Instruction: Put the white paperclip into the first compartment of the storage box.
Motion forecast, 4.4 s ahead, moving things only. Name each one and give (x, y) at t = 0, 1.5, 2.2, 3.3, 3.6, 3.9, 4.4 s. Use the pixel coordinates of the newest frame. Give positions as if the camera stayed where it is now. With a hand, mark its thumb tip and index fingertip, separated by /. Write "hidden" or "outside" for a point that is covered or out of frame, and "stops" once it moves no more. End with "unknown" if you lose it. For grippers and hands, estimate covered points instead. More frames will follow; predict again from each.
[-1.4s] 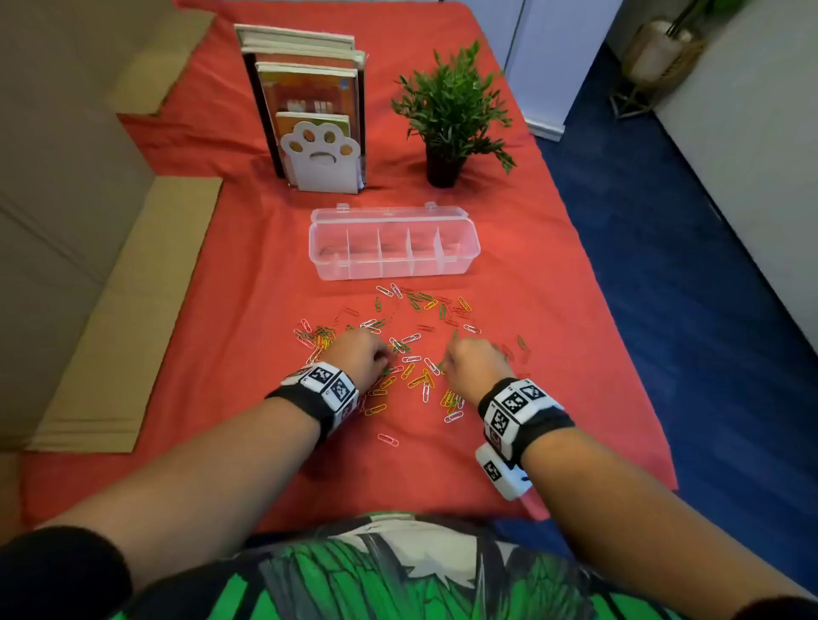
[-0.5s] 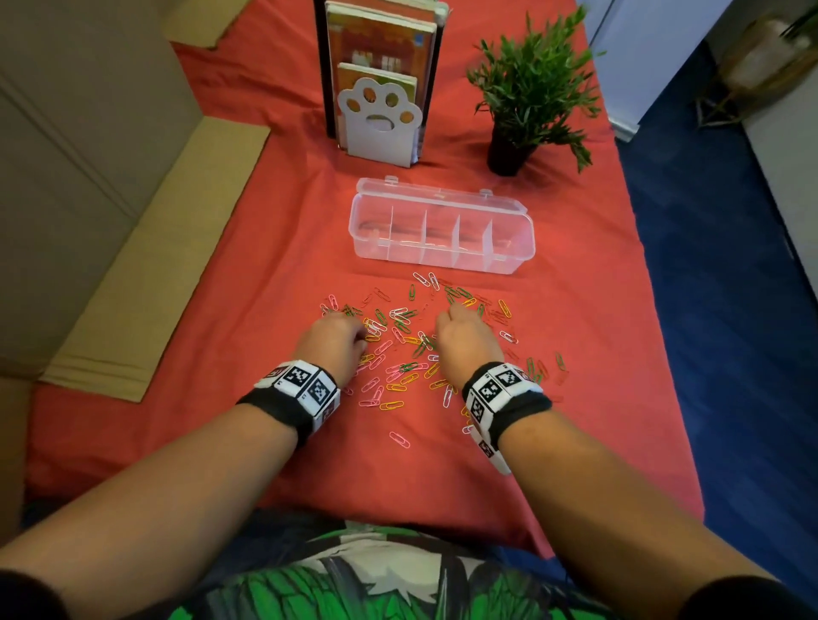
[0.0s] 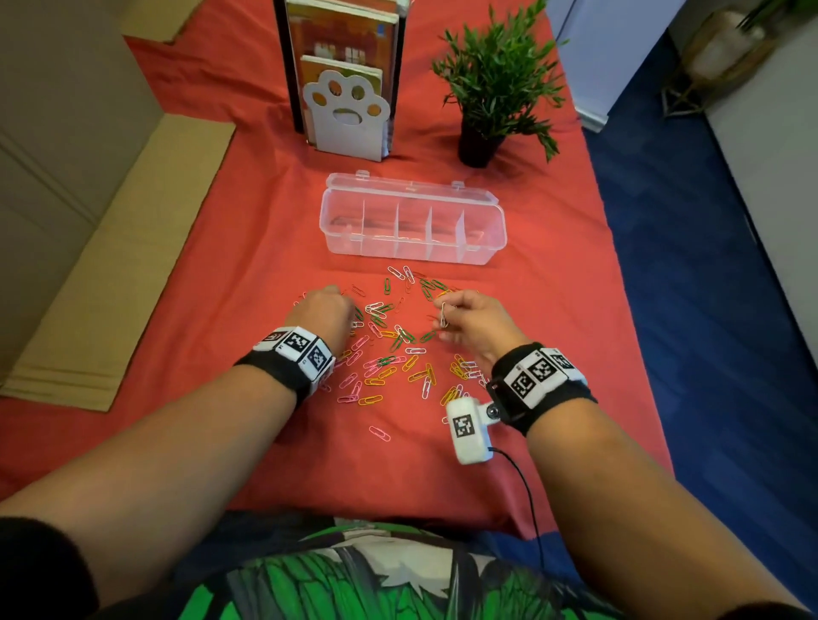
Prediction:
bunch of white paperclips: (442, 316) hidden (440, 315) (443, 316) (462, 350) hidden hidden
left hand: (340, 319)/(345, 320) (330, 309)/(330, 304) (339, 301)/(349, 294) (352, 317)/(364, 310) (404, 312)/(407, 318) (378, 336)/(389, 325) (395, 331)/(406, 328)
right hand: (444, 312)/(437, 304) (375, 305)/(375, 302) (440, 309)/(430, 300) (445, 326)/(438, 307) (444, 327)/(431, 323) (432, 346)/(413, 330) (420, 384)/(441, 377)

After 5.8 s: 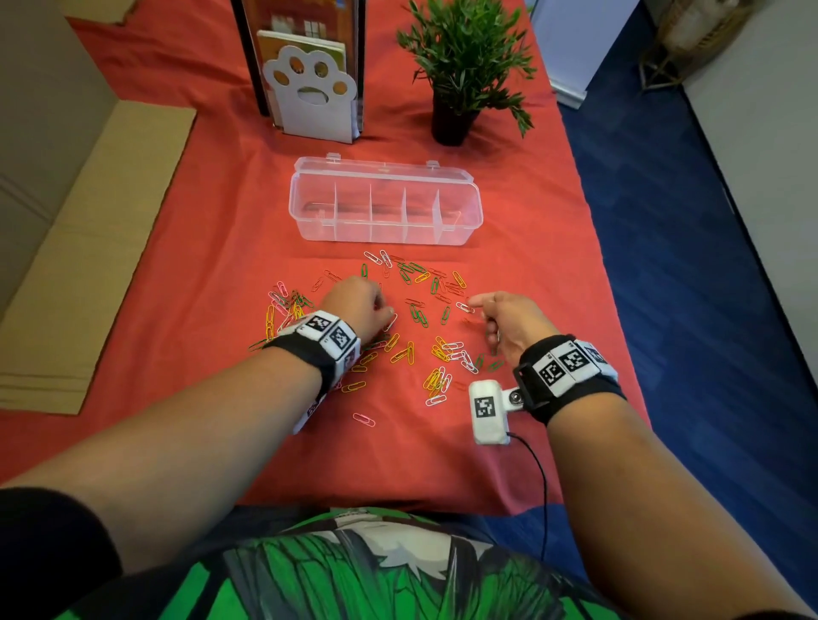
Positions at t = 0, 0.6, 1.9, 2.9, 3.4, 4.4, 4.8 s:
bunch of white paperclips: hidden hidden (497, 341) (489, 337) (484, 335) (489, 354) (491, 361)
bunch of white paperclips: (390, 322) (372, 299) hidden hidden (392, 326) hidden hidden
left hand: (392, 306)/(383, 309) (376, 294)/(381, 298) (412, 345)/(415, 342) (392, 343)/(385, 339) (390, 318)/(408, 321) (388, 355)/(396, 353) (405, 365)/(397, 352)
right hand: (486, 309)/(470, 305) (469, 305)/(467, 297) (492, 327)/(484, 319) (458, 361)/(460, 352) (477, 326)/(467, 319) (469, 367)/(469, 355) (480, 343)/(480, 337)

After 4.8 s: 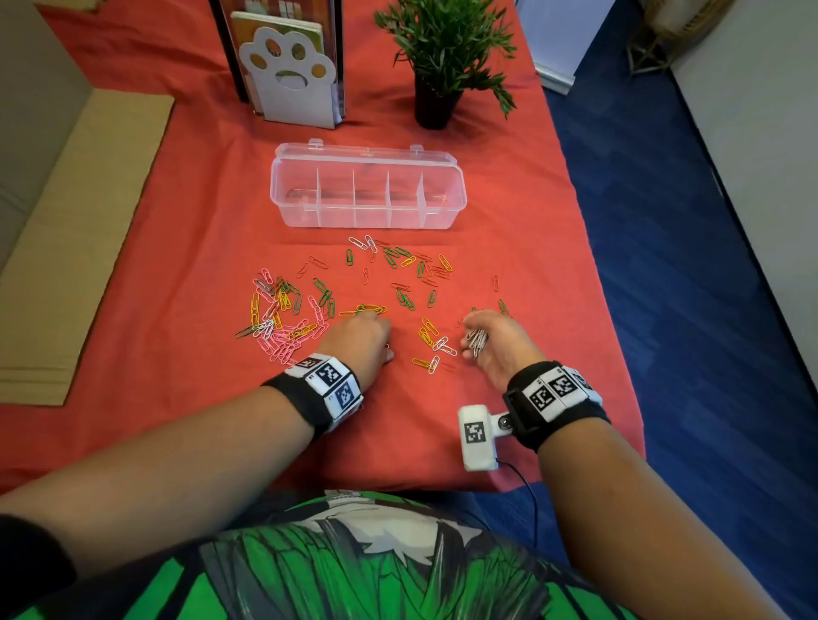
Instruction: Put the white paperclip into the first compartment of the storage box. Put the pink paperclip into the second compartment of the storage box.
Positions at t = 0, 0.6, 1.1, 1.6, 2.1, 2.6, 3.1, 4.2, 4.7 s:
bunch of white paperclips: (477, 341) hidden hidden (483, 325) (463, 319) (442, 314) (393, 230) (297, 204) (297, 204)
bunch of white paperclips: hidden (398, 348) (397, 339) (395, 330) (393, 320) (340, 311) (279, 190) hidden hidden
left hand: (392, 349)/(383, 335) (410, 332)/(419, 335) (419, 357)/(415, 352) (433, 362)/(427, 356) (396, 318)/(396, 322) (350, 294)/(363, 290) (277, 151)/(288, 166) (262, 316)/(260, 310) (263, 316)/(269, 304)
right hand: (466, 324)/(465, 318) (464, 360)/(462, 360) (445, 353)/(450, 345) (478, 322)/(464, 317) (449, 392)/(438, 376) (421, 317)/(421, 319) (382, 211)/(371, 206) (359, 220)/(344, 216) (356, 261)/(348, 249)

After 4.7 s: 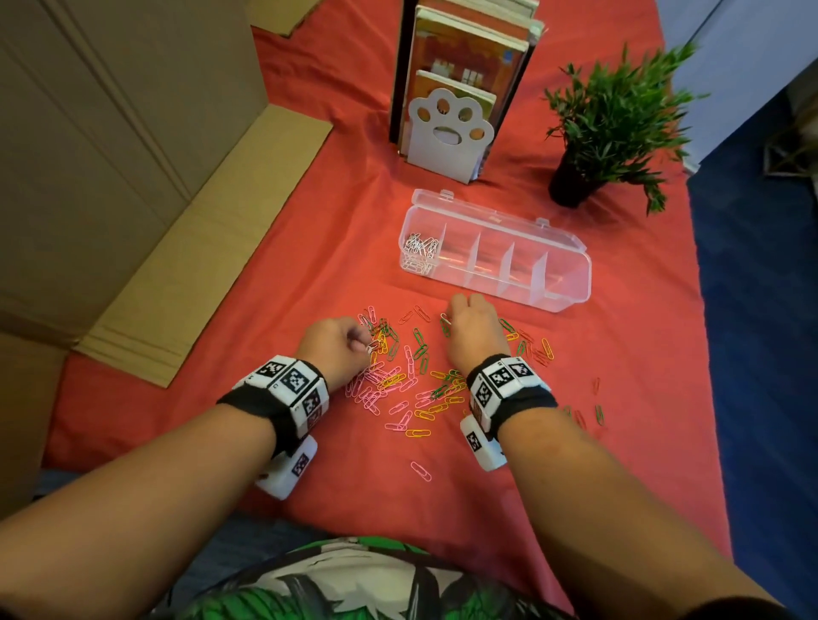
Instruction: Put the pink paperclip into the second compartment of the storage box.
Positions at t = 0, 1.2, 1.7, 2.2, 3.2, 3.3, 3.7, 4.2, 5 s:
small bunch of white paperclips: hidden hidden hidden (362, 328) (377, 330) (379, 330) (386, 331) (422, 331) hidden
small bunch of white paperclips: hidden hidden hidden hidden hidden (434, 334) (463, 342) hidden hidden
left hand: (361, 356)/(371, 347) (340, 327)/(337, 331) (363, 349)/(360, 355) (354, 333)/(370, 322) (359, 362)/(359, 366) (362, 357)/(360, 363) (384, 322)/(387, 316) (419, 307)/(440, 311) (421, 315)/(429, 308)
right hand: (461, 325)/(455, 309) (459, 335)/(461, 335) (406, 353)/(388, 347) (413, 356)/(395, 348) (427, 336)/(428, 336) (433, 334)/(427, 332) (474, 312)/(446, 320) (447, 318)/(424, 286) (484, 382)/(470, 379)

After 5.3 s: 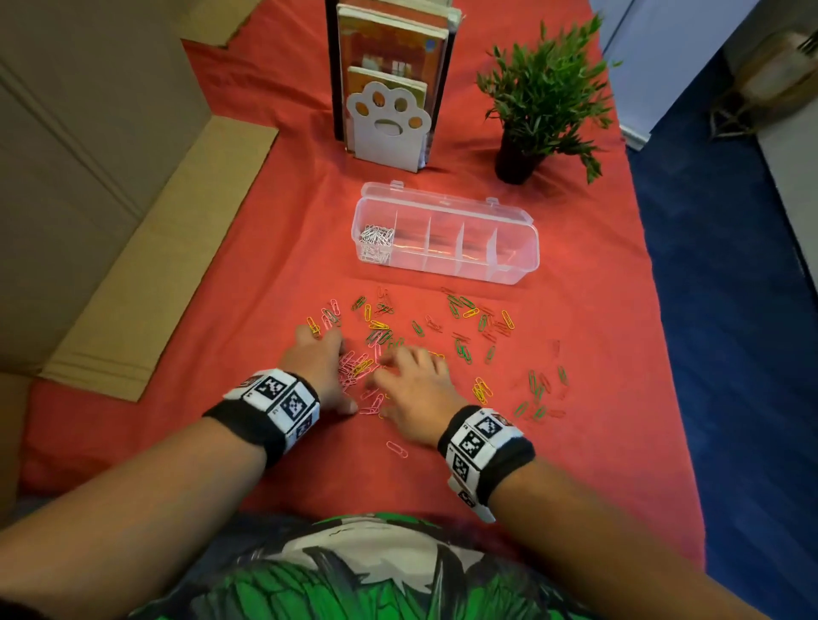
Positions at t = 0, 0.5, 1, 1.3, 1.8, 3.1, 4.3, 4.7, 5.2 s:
left hand: (358, 412)/(340, 353) (378, 357)/(393, 340) (390, 382)/(394, 358) (392, 369)/(386, 352) (380, 354)/(377, 351) (394, 369)/(400, 367) (390, 364)/(385, 371) (393, 339)/(408, 346) (395, 369)/(388, 366)
right hand: (385, 408)/(372, 382) (399, 425)/(408, 411) (486, 377)/(477, 364) (420, 385)/(409, 369) (403, 377)/(409, 365) (443, 377)/(438, 363) (466, 351)/(463, 351) (451, 358)/(449, 361) (433, 380)/(440, 365)

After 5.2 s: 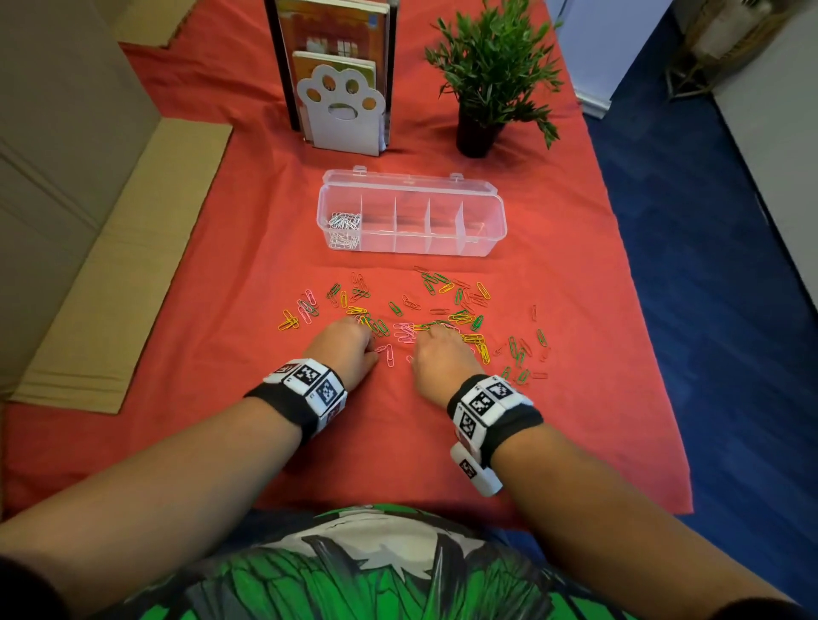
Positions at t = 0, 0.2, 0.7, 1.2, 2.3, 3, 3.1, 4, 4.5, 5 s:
bunch of pink paperclips: (360, 340) (360, 338) (362, 332) hidden (401, 346) hidden hidden (410, 340) hidden hidden
bunch of pink paperclips: hidden hidden hidden hidden (512, 327) hidden hidden (520, 336) (492, 350) (465, 362)
left hand: (376, 350)/(369, 349) (378, 347)/(375, 355) (363, 302)/(375, 306) (395, 336)/(384, 346) (405, 331)/(409, 325) (430, 373)/(419, 371) (424, 375)/(414, 376) (421, 337)/(417, 332) (448, 330)/(446, 332) (438, 339)/(434, 345)
right hand: (415, 357)/(421, 342) (408, 360)/(414, 344) (438, 332)/(432, 320) (420, 329)/(415, 322) (514, 309)/(505, 312) (484, 357)/(478, 340) (485, 358)/(477, 341) (516, 308)/(518, 325) (480, 372)/(488, 371) (466, 358)/(465, 362)

